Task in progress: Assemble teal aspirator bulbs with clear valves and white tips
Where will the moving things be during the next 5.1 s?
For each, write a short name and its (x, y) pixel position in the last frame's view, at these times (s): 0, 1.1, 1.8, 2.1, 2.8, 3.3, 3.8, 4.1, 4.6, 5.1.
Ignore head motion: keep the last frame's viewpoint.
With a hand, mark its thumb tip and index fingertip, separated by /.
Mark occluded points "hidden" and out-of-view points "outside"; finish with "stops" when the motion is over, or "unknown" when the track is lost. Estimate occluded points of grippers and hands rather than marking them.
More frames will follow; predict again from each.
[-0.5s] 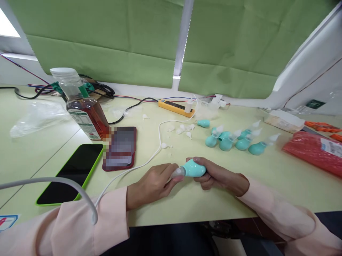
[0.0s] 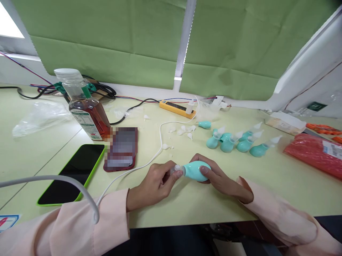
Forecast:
teal aspirator bulb: (197, 171) (193, 169) (188, 168) (178, 164) (170, 174) hidden hidden hidden hidden (170, 183)
clear plastic valve: (179, 170) (175, 167) (171, 163) (167, 156) (177, 170) (180, 177) (178, 179) (176, 177) (176, 178) (175, 180)
white aspirator tip: (166, 146) (166, 146) (166, 146) (166, 146) (187, 164) (186, 175) (185, 176) (182, 174) stops
left hand: (180, 173)/(176, 180) (180, 166)/(176, 177) (179, 167)/(175, 164) (172, 157)/(172, 157) (181, 174)/(179, 175) (177, 183)/(175, 182) (174, 181)/(174, 181) (174, 181)/(173, 180) (176, 182)/(178, 178) (179, 190)/(187, 191)
right hand: (198, 167)/(194, 172) (184, 175)/(185, 164) (180, 174)/(182, 159) (182, 146)/(176, 137) (190, 172)/(182, 164) (189, 181)/(188, 182) (187, 182)/(186, 182) (184, 179)/(185, 185) (186, 182)/(181, 181) (185, 182)/(179, 183)

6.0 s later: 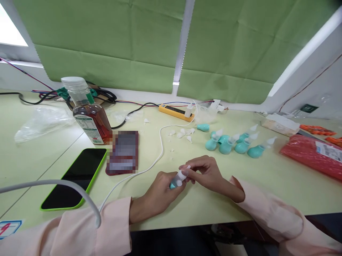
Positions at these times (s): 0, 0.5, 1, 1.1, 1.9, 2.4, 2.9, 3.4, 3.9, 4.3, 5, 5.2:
teal aspirator bulb: (174, 183) (225, 160) (223, 154) stops
clear plastic valve: (180, 178) (229, 148) stops
white aspirator tip: (184, 172) (230, 143) (234, 143) stops
clear plastic valve: (180, 135) (180, 135) (180, 135) (180, 135) (171, 161) (165, 158) (170, 163) (169, 162) (170, 163) (169, 164) (174, 167) (174, 167)
left hand: (186, 181)/(190, 188) (182, 178)/(185, 169) (179, 183)/(187, 185) (180, 184)/(187, 185) (177, 164)/(174, 157) (171, 159)/(168, 156) (177, 164)/(176, 160) (177, 164)/(178, 164) (178, 164)/(177, 167) (176, 163)/(177, 165) (180, 169)/(181, 164) (181, 171)/(181, 165)
right hand: (182, 174)/(180, 176) (225, 139)/(228, 146) (237, 124)/(251, 111) (213, 131)/(216, 119) (178, 165)/(176, 162) (173, 161)/(170, 159) (178, 162)/(172, 161) (180, 166)/(172, 161) (178, 166)/(173, 161) (178, 173)/(169, 161) (177, 162)/(175, 169) (176, 163)/(173, 165)

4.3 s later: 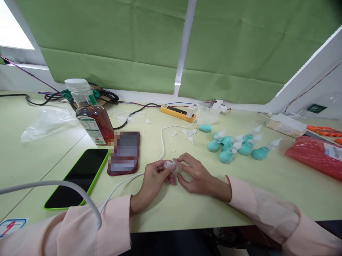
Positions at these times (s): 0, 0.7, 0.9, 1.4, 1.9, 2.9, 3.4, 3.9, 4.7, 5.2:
clear plastic valve: (170, 165) (175, 168) (175, 169) (178, 166) (179, 169) (178, 171) (179, 171) (179, 172) (178, 173) (173, 166)
left hand: (178, 165)/(178, 166) (182, 171)/(182, 166) (182, 173)/(183, 167) (180, 174)/(180, 159) (181, 175)/(180, 163) (181, 176)/(183, 166) (182, 178)/(182, 166) (185, 178)/(185, 170) (186, 176)/(185, 174) (179, 170)/(177, 164)
right hand: (179, 174)/(171, 162) (178, 164)/(177, 170) (177, 164)/(175, 166) (184, 168)/(182, 167) (185, 172)/(183, 169) (181, 181)/(184, 171) (183, 178)/(183, 171) (184, 168)/(184, 176) (181, 167)/(182, 178) (187, 143)/(185, 142)

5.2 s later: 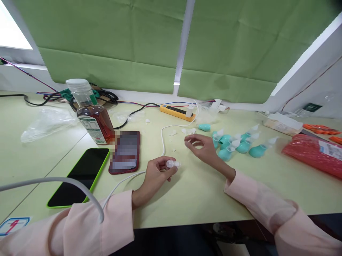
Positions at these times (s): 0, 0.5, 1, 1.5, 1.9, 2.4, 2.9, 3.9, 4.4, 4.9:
clear plastic valve: (173, 164) (174, 165) (174, 165) (175, 164) (181, 172) (181, 175) (183, 178) (181, 176) (181, 176) (186, 180)
teal aspirator bulb: (205, 127) (203, 137) (201, 149) (199, 163) (199, 168) (199, 174) (199, 172) (201, 176) (198, 174) (196, 176)
left hand: (179, 167)/(177, 162) (179, 170)/(178, 163) (180, 169)/(178, 162) (181, 169)/(178, 166) (185, 174)/(185, 178) (186, 178)/(186, 182) (186, 183)/(187, 180) (187, 177)/(186, 185) (187, 181)/(186, 180) (184, 186)/(189, 177)

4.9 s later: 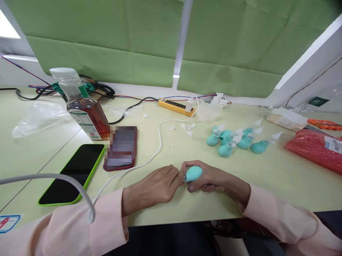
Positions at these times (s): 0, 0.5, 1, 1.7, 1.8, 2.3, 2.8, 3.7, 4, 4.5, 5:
clear plastic valve: (184, 178) (171, 154) (173, 161) (178, 173) (178, 173) (180, 169) (209, 137) stops
teal aspirator bulb: (194, 174) (182, 171) (163, 169) (167, 176) (166, 176) (167, 176) (204, 143) stops
white aspirator tip: (190, 133) (190, 133) (185, 148) (185, 172) (184, 170) (187, 166) (211, 131) stops
clear plastic valve: (172, 127) (172, 127) (172, 127) (172, 127) (172, 127) (172, 127) (172, 127) (172, 132) (172, 134) (175, 162) (169, 160)
left hand: (181, 184)/(187, 174) (176, 157)/(179, 158) (178, 165)/(175, 159) (180, 178)/(182, 169) (179, 179)/(183, 170) (182, 181)/(186, 161) (176, 169)/(182, 162) (173, 172)/(180, 170) (170, 157)/(167, 143) (175, 159)/(171, 160) (171, 162)/(170, 156)
right hand: (189, 192)/(186, 177) (189, 153)/(190, 135) (186, 149)/(178, 144) (192, 176)/(185, 176) (190, 176)/(185, 176) (192, 168)/(188, 162) (209, 129)/(209, 132) (173, 129)/(167, 127) (170, 138)/(167, 131) (176, 153)/(171, 149) (176, 148)/(173, 148)

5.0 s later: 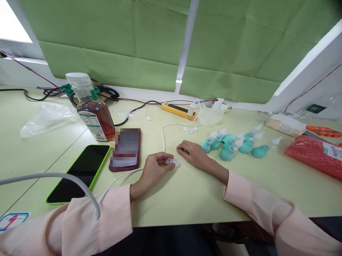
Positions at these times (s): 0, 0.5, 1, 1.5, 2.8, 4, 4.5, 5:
clear plastic valve: (173, 162) (173, 163) (176, 163) (177, 162) (180, 164) stops
left hand: (175, 164)/(174, 158) (175, 165)/(175, 158) (179, 166)/(175, 159) (180, 165)/(177, 158) (182, 165)/(181, 157) (182, 169)/(181, 161) (185, 174)/(183, 164) (184, 172)/(185, 162)
right hand: (179, 150)/(176, 151) (178, 151)/(176, 151) (180, 161)/(174, 161) (180, 161)/(174, 158) (184, 169)/(179, 158) (201, 150)/(202, 129) (235, 133)/(227, 129) (232, 136)/(229, 132)

